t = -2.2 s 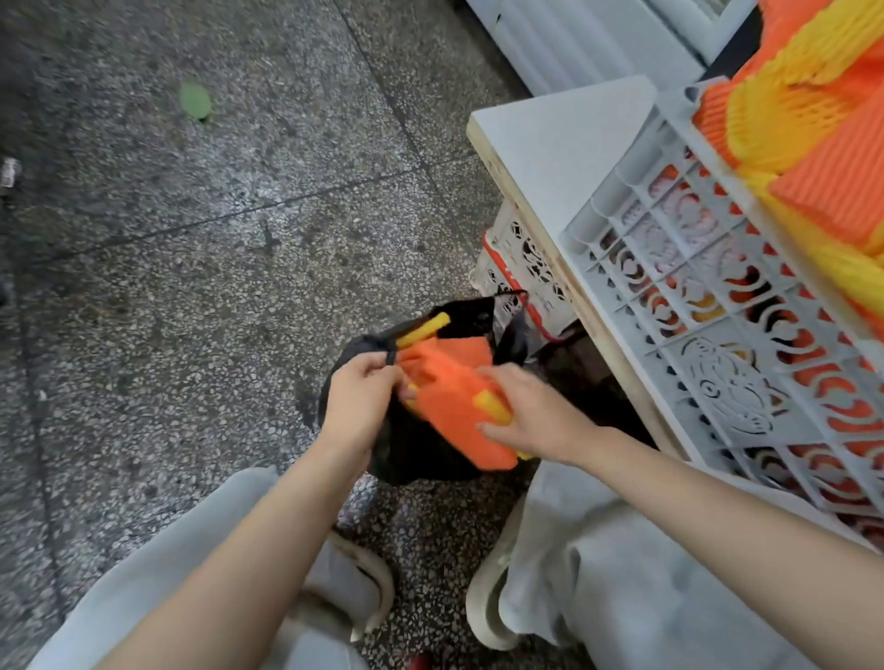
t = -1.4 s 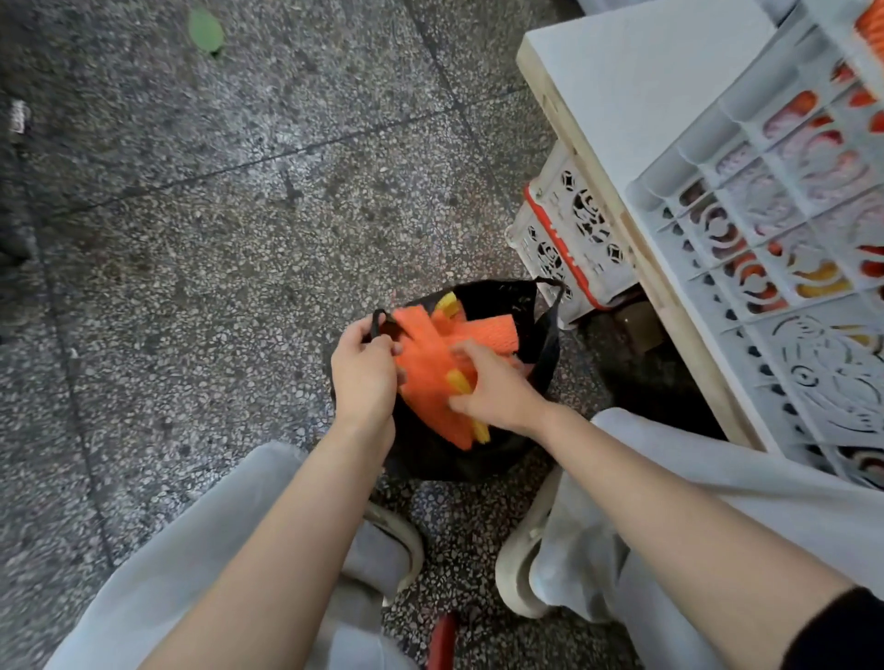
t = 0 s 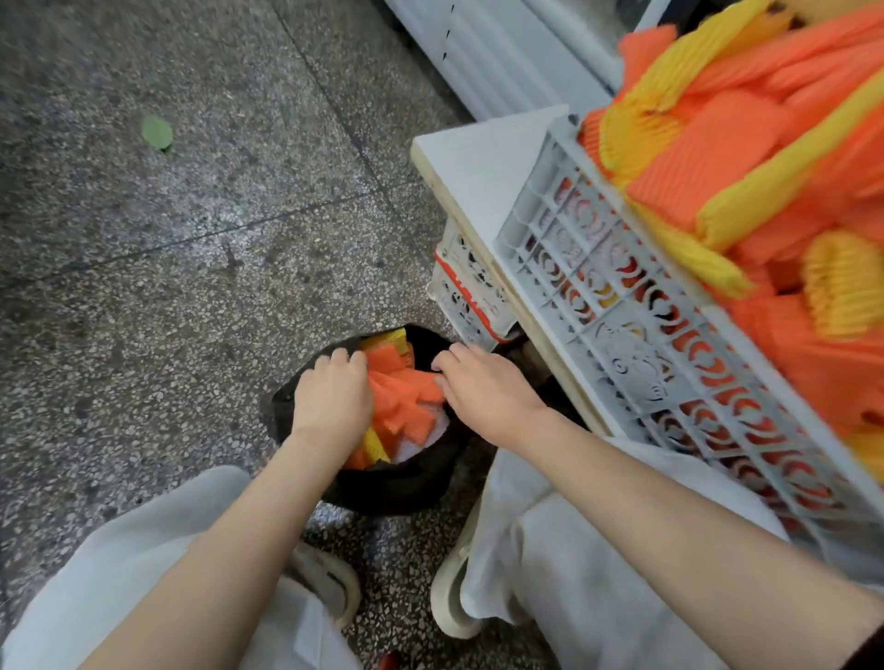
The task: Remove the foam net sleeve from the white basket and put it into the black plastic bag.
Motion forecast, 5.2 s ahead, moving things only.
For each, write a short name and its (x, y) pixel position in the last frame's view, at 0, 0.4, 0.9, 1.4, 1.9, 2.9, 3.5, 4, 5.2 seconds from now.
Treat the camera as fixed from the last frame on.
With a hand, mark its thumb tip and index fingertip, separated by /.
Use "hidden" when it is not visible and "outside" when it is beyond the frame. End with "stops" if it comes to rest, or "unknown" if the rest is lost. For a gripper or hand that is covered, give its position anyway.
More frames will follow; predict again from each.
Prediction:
bunch of orange and yellow foam sleeves: (760, 180) (760, 180) (760, 180) (843, 176) outside outside (734, 147) (619, 166) (675, 316)
orange foam net sleeve: hidden hidden hidden outside outside outside (765, 172) (652, 190) (693, 319)
orange foam net sleeve: hidden hidden hidden hidden hidden hidden (782, 174) (559, 232) hidden
left hand: (360, 378)/(356, 366) (617, 291)/(611, 248) (761, 203)/(667, 135) (800, 214)/(772, 213) outside/(807, 166) outside/(840, 190) (828, 201)/(675, 188) (671, 220)/(580, 202) (716, 336)/(641, 325)
right hand: (436, 366)/(435, 355) (690, 284)/(695, 224) outside outside outside outside outside (664, 278)/(702, 235) (850, 359)/(844, 311)

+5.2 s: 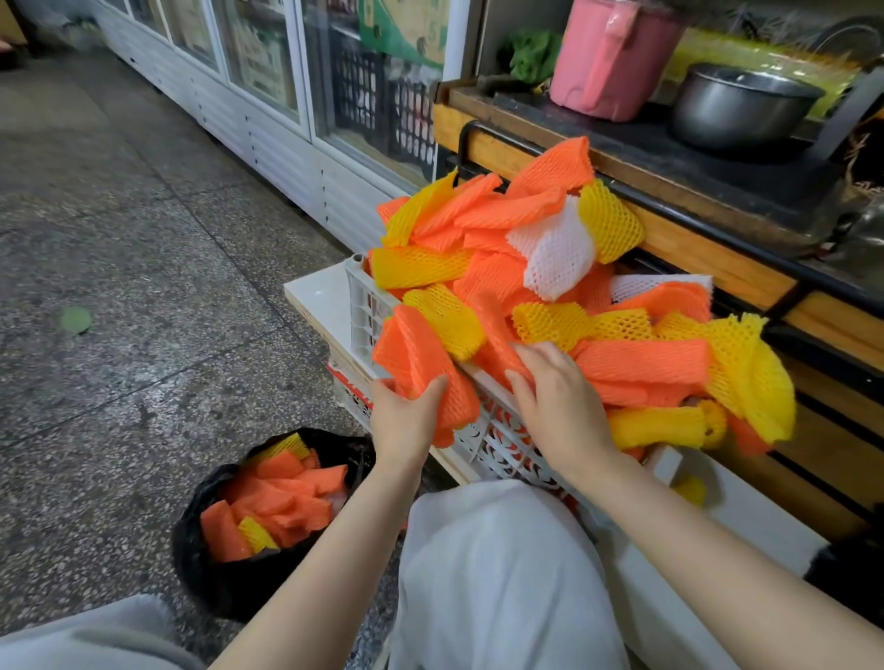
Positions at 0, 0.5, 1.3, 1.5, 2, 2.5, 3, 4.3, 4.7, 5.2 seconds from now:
black plastic bag: (269, 539) (269, 539) (269, 539) (269, 539) (269, 539) (269, 539) (278, 537) (266, 509) (256, 511) (247, 511)
bunch of orange and yellow foam sleeves: (414, 366) (373, 370) (330, 418) (339, 459) (296, 476) (300, 460) (301, 454) (262, 495) (248, 493) (226, 481)
orange foam net sleeve: (431, 366) (380, 366) hidden hidden hidden hidden hidden hidden hidden hidden
orange foam net sleeve: (497, 336) (414, 399) (358, 421) (373, 472) (317, 488) (294, 473) (299, 463) (249, 508) (241, 503) (227, 493)
yellow foam net sleeve: (447, 321) (447, 321) (393, 354) (322, 413) (270, 419) (283, 406) (283, 399) (230, 449) (227, 434) (227, 434)
left hand: (444, 373)/(404, 378) (406, 374)/(387, 377) (337, 422)/(306, 419) (340, 453)/(311, 460) (300, 456)/(283, 473) (278, 460)/(280, 458) (221, 482)/(213, 462) (202, 462)/(207, 449) (207, 478)/(204, 450) (265, 539)/(269, 487)
right hand: (506, 366)/(503, 339) (402, 395)/(406, 367) (431, 381)/(437, 405) (370, 434)/(391, 451) (293, 482)/(305, 431) (295, 464)/(316, 424) (272, 458)/(312, 425) (236, 503)/(240, 473) (242, 492)/(244, 470) (347, 530)/(348, 514)

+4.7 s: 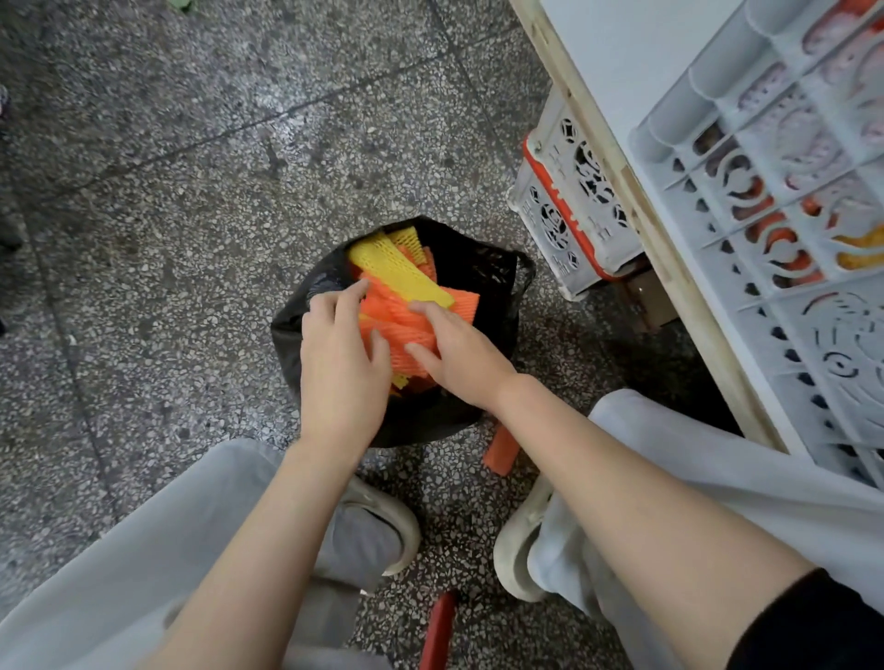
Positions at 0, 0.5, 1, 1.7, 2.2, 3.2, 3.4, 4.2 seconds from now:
black plastic bag: (407, 338) (392, 323) (392, 323) (392, 323) (392, 323) (390, 336) (382, 335) (465, 341)
bunch of orange and yellow foam sleeves: (401, 315) (479, 284) stops
orange foam net sleeve: (504, 448) (504, 448) (508, 414) (530, 326) (409, 305) (405, 248) (431, 297) (441, 306)
orange foam net sleeve: (394, 329) (378, 312) (378, 312) (378, 312) hidden hidden hidden hidden
left hand: (370, 326)/(365, 278) (429, 401)/(439, 336) (428, 346)/(434, 293) (419, 361)/(416, 317) (407, 316)/(403, 292) (377, 262)/(380, 246) (401, 294)/(406, 278) (496, 378)/(492, 373)
right hand: (409, 342)/(409, 305) (521, 407)/(524, 386) (511, 423)/(539, 387) (544, 312)/(554, 307) (473, 259)/(482, 237) (452, 271)/(453, 294) (478, 273)/(471, 290) (561, 277)/(561, 296)

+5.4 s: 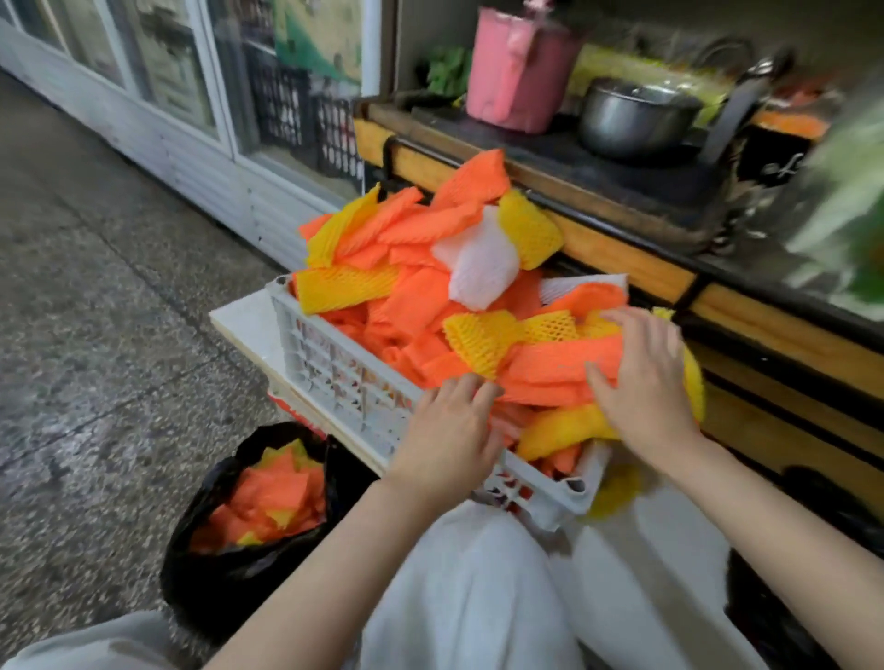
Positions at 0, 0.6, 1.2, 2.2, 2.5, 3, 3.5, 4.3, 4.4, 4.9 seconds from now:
bunch of yellow foam sleeves: (573, 421) (631, 393) (614, 377) (574, 386) (562, 375) (593, 389) (598, 372) (600, 358) (602, 359) (583, 333)
yellow foam net sleeve: (684, 362) (665, 376) (701, 388) (637, 405) (670, 384) (626, 348) (633, 339) (628, 314) (634, 323) (612, 315)
orange foam net sleeve: hidden hidden hidden (695, 361) (695, 361) (695, 361) (633, 352) (674, 358) (653, 375) (632, 349)
orange foam net sleeve: hidden hidden hidden hidden hidden hidden hidden (688, 347) (688, 347) (672, 401)
left hand: (505, 424)/(500, 394) (622, 418)/(597, 410) (571, 333)/(566, 355) (567, 363)/(550, 364) (551, 355)/(532, 357) (604, 388)/(582, 357) (595, 369)/(577, 344) (629, 331)/(581, 336) (650, 341)/(597, 349) (599, 348)/(574, 331)
right hand: (591, 369)/(605, 324) (637, 394)/(673, 357) (661, 401)/(696, 355) (627, 411)/(647, 373) (659, 388)/(677, 376) (632, 410)/(631, 379) (614, 349)/(662, 346) (619, 393)/(649, 330) (600, 432)/(630, 349) (657, 396)/(697, 340)

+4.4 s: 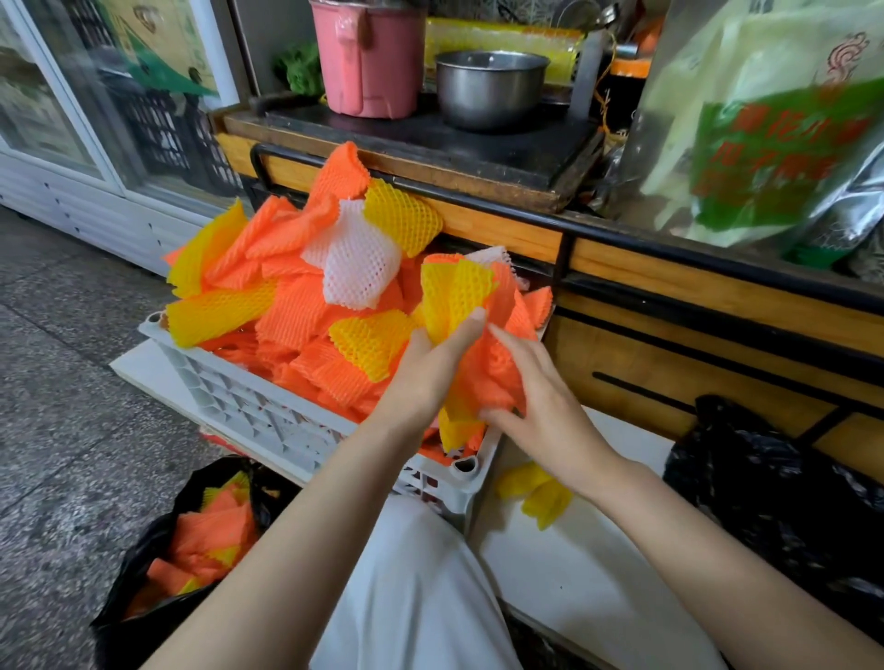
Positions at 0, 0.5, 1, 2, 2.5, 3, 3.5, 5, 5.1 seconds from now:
black plastic bag: (186, 566) (186, 566) (186, 566) (186, 566) (186, 566) (186, 566) (186, 566) (171, 581) (169, 580)
bunch of yellow foam sleeves: (449, 338) (422, 317) (455, 334) (422, 328) (256, 316) (98, 487) (136, 520) (153, 573) (159, 582)
yellow foam net sleeve: (467, 297) (440, 294) (470, 307) (431, 303) (286, 282) hidden hidden hidden hidden
orange foam net sleeve: (495, 345) (469, 324) hidden hidden hidden hidden hidden hidden hidden
orange foam net sleeve: (532, 311) (523, 365) (513, 361) (475, 341) (344, 334) (134, 517) (170, 514) (163, 548) (173, 565)
crumpled yellow foam sleeves: (539, 490) (539, 490) (539, 490) (562, 480) (457, 340) (178, 473) (178, 479) (178, 521) (171, 540)
left hand: (491, 312)/(465, 326) (452, 327)/(429, 315) (530, 370)/(488, 336) (478, 344)/(437, 329) (337, 350)/(287, 318) (109, 521)/(98, 479) (111, 530)/(124, 509) (97, 565)/(103, 553) (85, 567)/(92, 556)
right hand: (474, 409)/(482, 322) (505, 364)/(539, 300) (504, 339)/(528, 308) (561, 473)/(571, 478) (440, 347)/(461, 333) (120, 529)/(189, 483) (135, 550)/(199, 475) (140, 578)/(168, 532) (146, 609)/(154, 576)

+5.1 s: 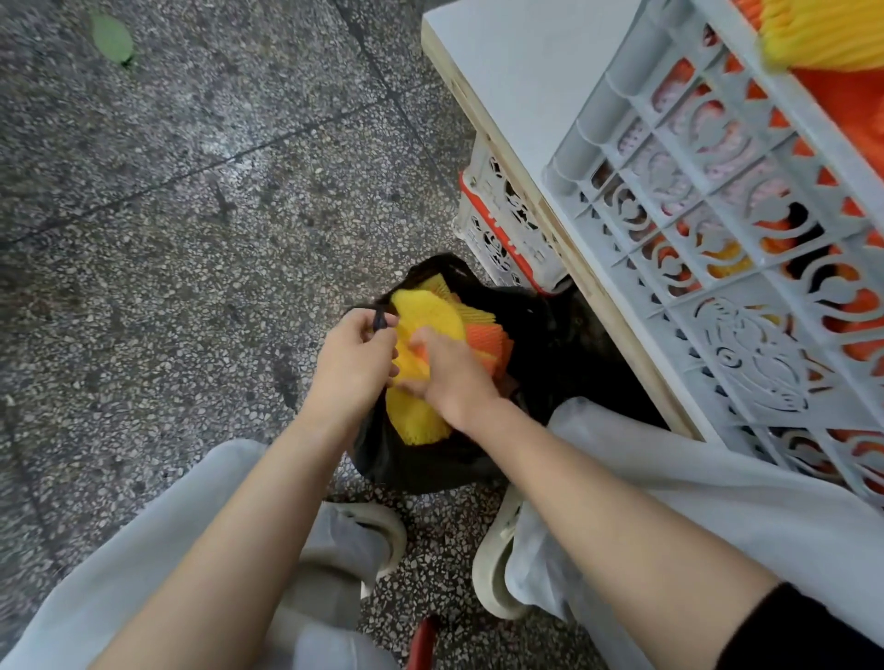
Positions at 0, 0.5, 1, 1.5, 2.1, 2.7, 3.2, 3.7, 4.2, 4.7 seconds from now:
black plastic bag: (442, 380) (435, 389) (439, 415) stops
bunch of yellow foam sleeves: (421, 366) (406, 381) (432, 393) stops
orange foam net sleeve: (439, 356) (406, 386) (441, 446) stops
crumpled yellow foam sleeves: (431, 318) (417, 334) (436, 306) stops
left hand: (381, 329)/(396, 325) (372, 342)/(376, 352) (412, 364)/(393, 338) outside outside outside outside outside outside outside
right hand: (404, 385)/(411, 351) (429, 390)/(406, 365) (564, 348)/(549, 320) outside outside unknown

